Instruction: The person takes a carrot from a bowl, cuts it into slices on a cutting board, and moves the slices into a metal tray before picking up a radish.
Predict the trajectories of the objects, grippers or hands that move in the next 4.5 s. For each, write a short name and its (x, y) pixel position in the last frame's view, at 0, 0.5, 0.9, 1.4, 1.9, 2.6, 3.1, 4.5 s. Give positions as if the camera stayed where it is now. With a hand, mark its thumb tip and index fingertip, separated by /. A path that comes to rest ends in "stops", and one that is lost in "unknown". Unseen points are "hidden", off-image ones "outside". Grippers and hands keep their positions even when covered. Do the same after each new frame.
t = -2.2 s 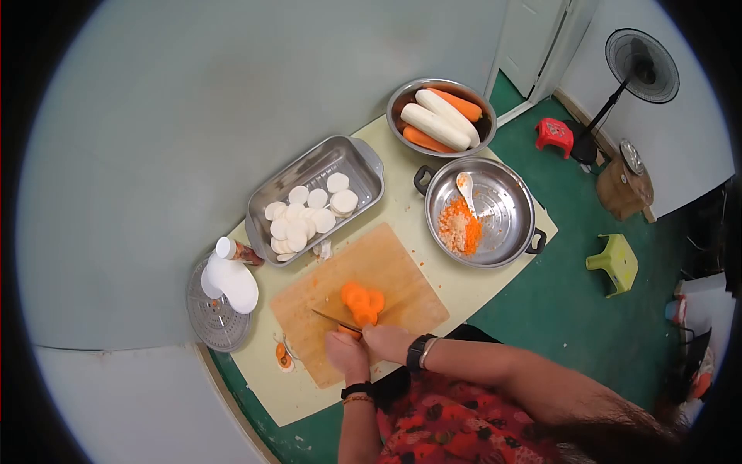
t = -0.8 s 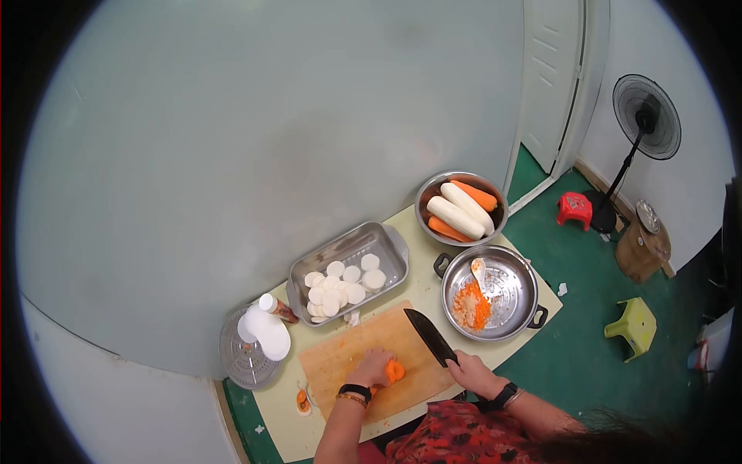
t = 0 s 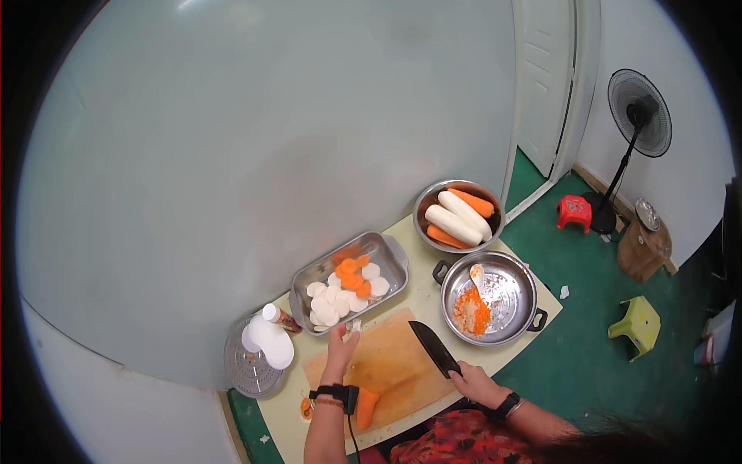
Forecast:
black kitchen knife: (436, 350) (416, 357) (393, 370) (377, 378) (377, 379) (378, 379) (377, 378) (366, 372)
thick carrot piece: (365, 407) (372, 397) (384, 384) (383, 377) (387, 371) (391, 367) (390, 367) (380, 366)
left hand: (358, 334)/(342, 326) (375, 402)/(359, 391) (383, 388)/(371, 380) (382, 387)/(368, 381) (384, 387)/(376, 383) (384, 388)/(378, 382) (384, 388)/(378, 386) (380, 386)/(371, 384)
right hand: (451, 374)/(456, 373) (434, 378)/(440, 376) (414, 388)/(419, 388) (405, 395)/(409, 394) (411, 399)/(411, 396) (411, 400)/(410, 396) (409, 399)/(409, 395) (393, 389)/(396, 386)

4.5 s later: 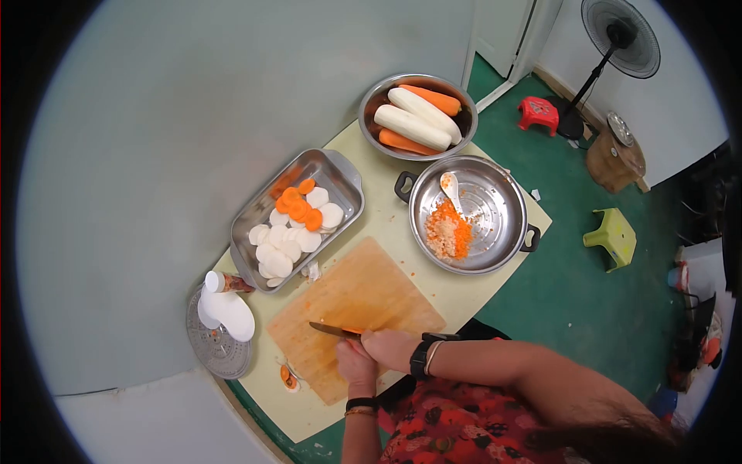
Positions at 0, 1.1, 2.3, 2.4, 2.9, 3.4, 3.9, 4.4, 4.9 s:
right hand: (375, 346)/(378, 342) (383, 351)/(382, 346) (391, 354)/(390, 350) (389, 354)/(388, 350) (376, 351)/(378, 346) (389, 353)/(389, 348) (392, 352)/(394, 348) (378, 344)/(379, 340) (383, 348)/(389, 345)

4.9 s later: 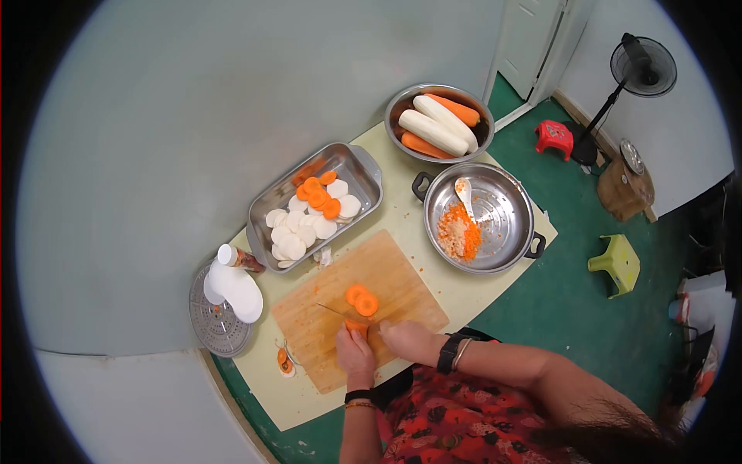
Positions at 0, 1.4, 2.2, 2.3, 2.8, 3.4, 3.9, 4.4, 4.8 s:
black kitchen knife: (351, 316) (341, 326) (342, 327) (344, 327) (344, 325) (350, 325) (348, 322) (348, 319) (355, 312)

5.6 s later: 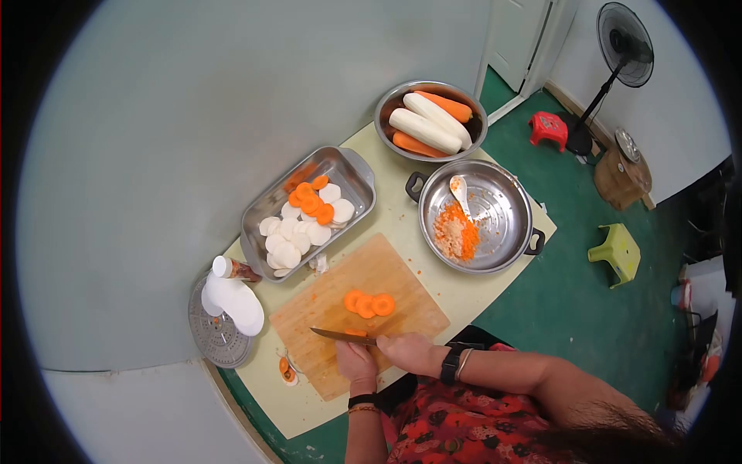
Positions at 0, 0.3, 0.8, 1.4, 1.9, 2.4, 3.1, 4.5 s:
right hand: (390, 350)/(390, 346) (390, 351)/(390, 346) (384, 348)/(384, 343) (375, 345)/(376, 340) (377, 340)/(378, 336) (376, 348)/(384, 344) (387, 349)/(387, 345) (372, 340)/(373, 337)

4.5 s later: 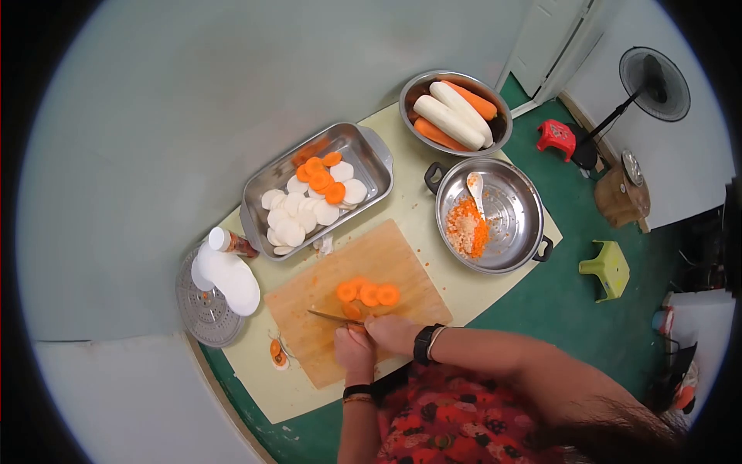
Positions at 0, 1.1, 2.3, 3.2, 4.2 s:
right hand: (375, 331)/(375, 327) (386, 341)/(387, 337) stops

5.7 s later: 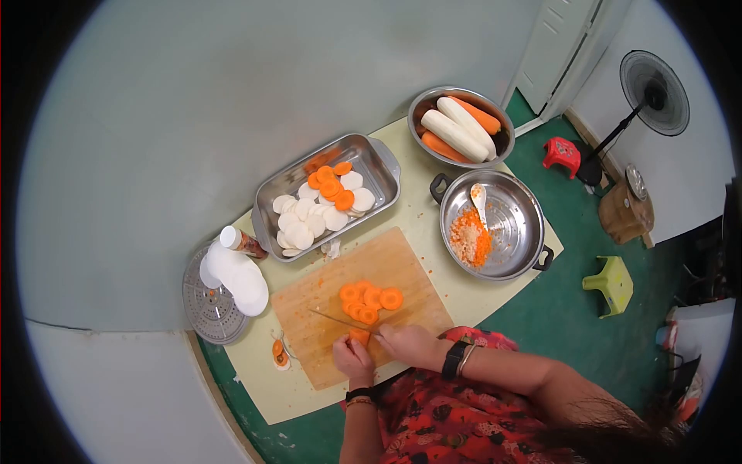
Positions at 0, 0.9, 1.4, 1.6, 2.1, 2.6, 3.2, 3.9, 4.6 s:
right hand: (379, 341)/(390, 337) (388, 349)/(382, 339) (391, 349)/(391, 345) (387, 348)/(386, 341) (378, 342)/(380, 338) (376, 335)/(381, 332) (381, 349)/(384, 345) (385, 351)/(386, 346) (377, 347)/(380, 342)

